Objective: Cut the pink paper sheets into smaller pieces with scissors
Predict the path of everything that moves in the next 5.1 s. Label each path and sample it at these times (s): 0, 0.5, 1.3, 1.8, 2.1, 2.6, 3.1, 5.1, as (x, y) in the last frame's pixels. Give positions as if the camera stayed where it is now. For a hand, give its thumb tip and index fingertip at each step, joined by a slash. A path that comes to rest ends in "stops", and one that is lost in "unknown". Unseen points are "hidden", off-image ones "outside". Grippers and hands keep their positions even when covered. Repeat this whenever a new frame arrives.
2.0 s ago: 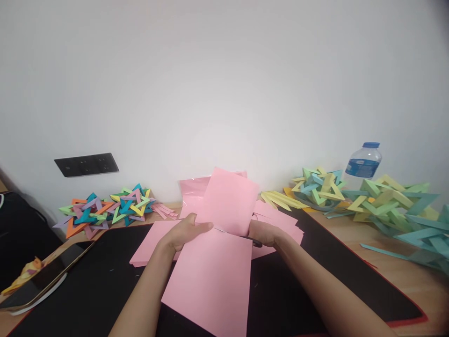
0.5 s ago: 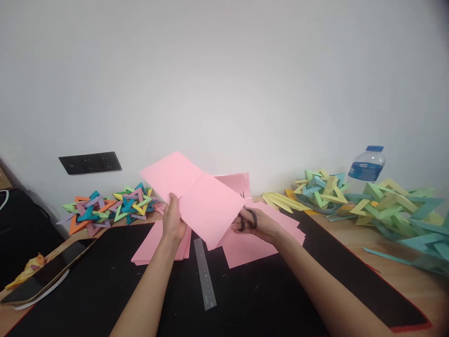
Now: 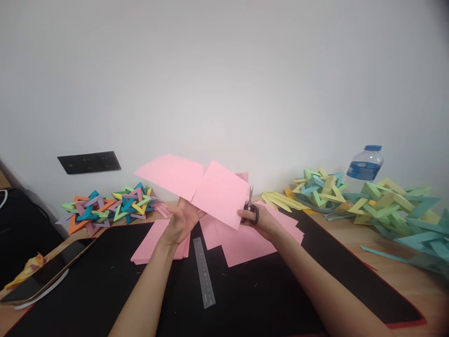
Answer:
black-handled scissors: (250, 207) (258, 200) (282, 200) (283, 202) (284, 202) (247, 211) (240, 225) (246, 235)
pink paper sheet: (199, 187) (203, 191) (227, 204) (234, 203) (230, 197) (202, 194) (201, 194) (209, 236)
left hand: (171, 200)/(201, 182) (137, 189)/(169, 176) (179, 192)/(198, 199) (215, 219)/(213, 218) (203, 207)/(201, 207) (191, 197)/(190, 195) (193, 199)/(189, 198) (174, 200)/(177, 221)
right hand: (239, 213)/(240, 210) (247, 204)/(248, 195) (271, 190)/(278, 189) (272, 192)/(282, 193) (272, 192)/(282, 193) (238, 216)/(236, 212) (230, 233)/(226, 224) (237, 255)/(223, 236)

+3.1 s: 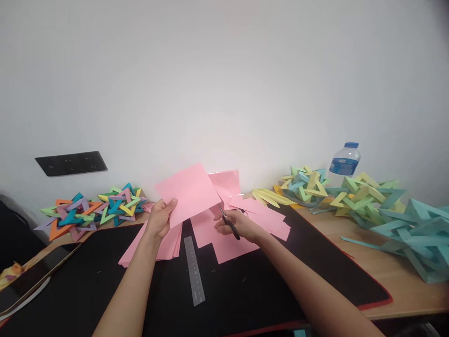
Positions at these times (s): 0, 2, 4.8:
black-handled scissors: (229, 223) (233, 232) (237, 237)
pink paper sheet: (189, 194) (198, 235) (200, 242)
left hand: (181, 199)/(178, 198) (161, 200)/(165, 222) (195, 218)/(195, 224)
right hand: (218, 231)/(215, 222) (223, 252)/(211, 235) (232, 255)/(233, 250)

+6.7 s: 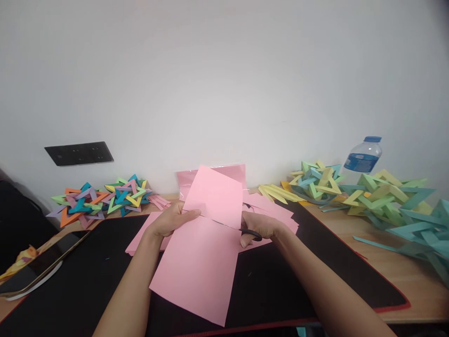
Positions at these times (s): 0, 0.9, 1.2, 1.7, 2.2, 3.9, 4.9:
black-handled scissors: (243, 231) (245, 231) (244, 231) (243, 230) (242, 229) (252, 193) (247, 196)
pink paper sheet: (205, 240) (206, 243) (206, 242) (206, 240) (204, 238) (207, 207) (204, 197)
left hand: (202, 213)/(201, 221) (202, 214)/(202, 221) (202, 214)/(198, 222) (202, 213)/(198, 222) (201, 213)/(202, 219) (177, 187)/(198, 203) (192, 192)/(193, 190)
right hand: (241, 247)/(237, 240) (244, 252)/(223, 234) (239, 249)/(226, 236) (239, 249)/(226, 236) (240, 247)/(236, 237) (239, 197)/(239, 191) (235, 200)/(234, 194)

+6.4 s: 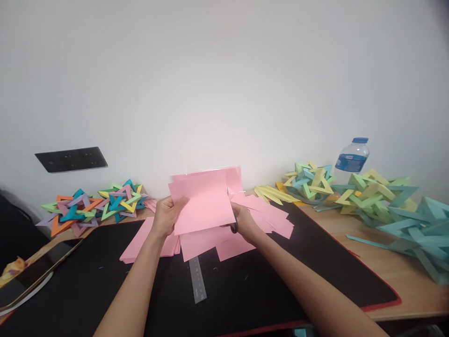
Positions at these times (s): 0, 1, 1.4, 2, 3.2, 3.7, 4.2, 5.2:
black-handled scissors: (234, 223) (234, 224) (235, 223) (235, 223) (235, 220) (237, 207) (254, 202) (244, 205)
pink paper sheet: (201, 202) (202, 202) (203, 203) (203, 204) (203, 205) (203, 205) (233, 186) (222, 204)
pink paper square: (200, 244) (200, 244) (200, 244) (200, 244) (200, 244) (200, 244) (203, 227) (181, 192)
left hand: (190, 199)/(189, 199) (191, 199)/(191, 198) (192, 200)/(192, 198) (191, 200)/(192, 199) (192, 200)/(193, 201) (191, 197)/(193, 199) (191, 232)/(185, 208) (157, 193)/(159, 192)
right hand: (224, 220)/(220, 214) (226, 217)/(220, 214) (223, 218)/(218, 210) (225, 216)/(220, 213) (224, 213)/(222, 213) (224, 206)/(230, 204) (245, 194)/(249, 194) (237, 208)/(238, 204)

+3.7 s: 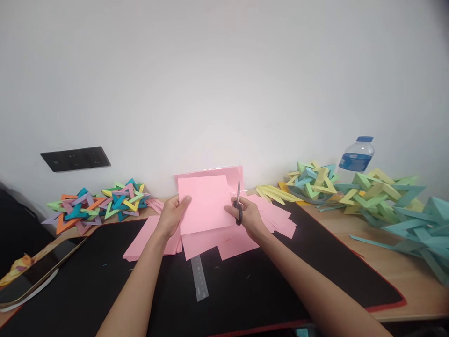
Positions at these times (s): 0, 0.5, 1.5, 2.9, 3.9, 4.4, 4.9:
black-handled scissors: (239, 206) (256, 201) (245, 205) (242, 203) (249, 199) (249, 200) (253, 197)
pink paper sheet: (205, 204) (235, 185) (224, 203) hidden hidden hidden hidden
pink paper square: (201, 243) (205, 226) (183, 191) (205, 203) (207, 214) (208, 210) (208, 199)
left hand: (192, 196)/(195, 198) (193, 231)/(187, 207) (159, 192)/(161, 191) (176, 191)/(179, 189) (191, 200)/(192, 201) (183, 193)/(184, 189) (196, 199)/(197, 203)
right hand: (226, 206)/(232, 203) (247, 193)/(251, 193) (239, 207)/(240, 203) (228, 204)/(233, 198) (234, 197)/(237, 192) (233, 200)/(238, 194) (238, 194)/(242, 191)

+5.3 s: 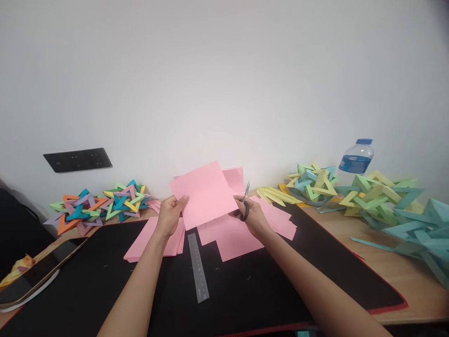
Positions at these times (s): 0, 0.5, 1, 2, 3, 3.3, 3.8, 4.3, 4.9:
black-handled scissors: (245, 203) (238, 220) (237, 218) (237, 218) (236, 214) (237, 218) (235, 214) (237, 216) (238, 213)
right hand: (233, 200)/(230, 199) (221, 222)/(223, 220) (225, 221)/(224, 219) (231, 220)/(227, 219) (227, 219)/(225, 216) (226, 219)/(222, 216) (225, 219)/(222, 216) (227, 220)/(223, 217) (225, 216)/(227, 216)

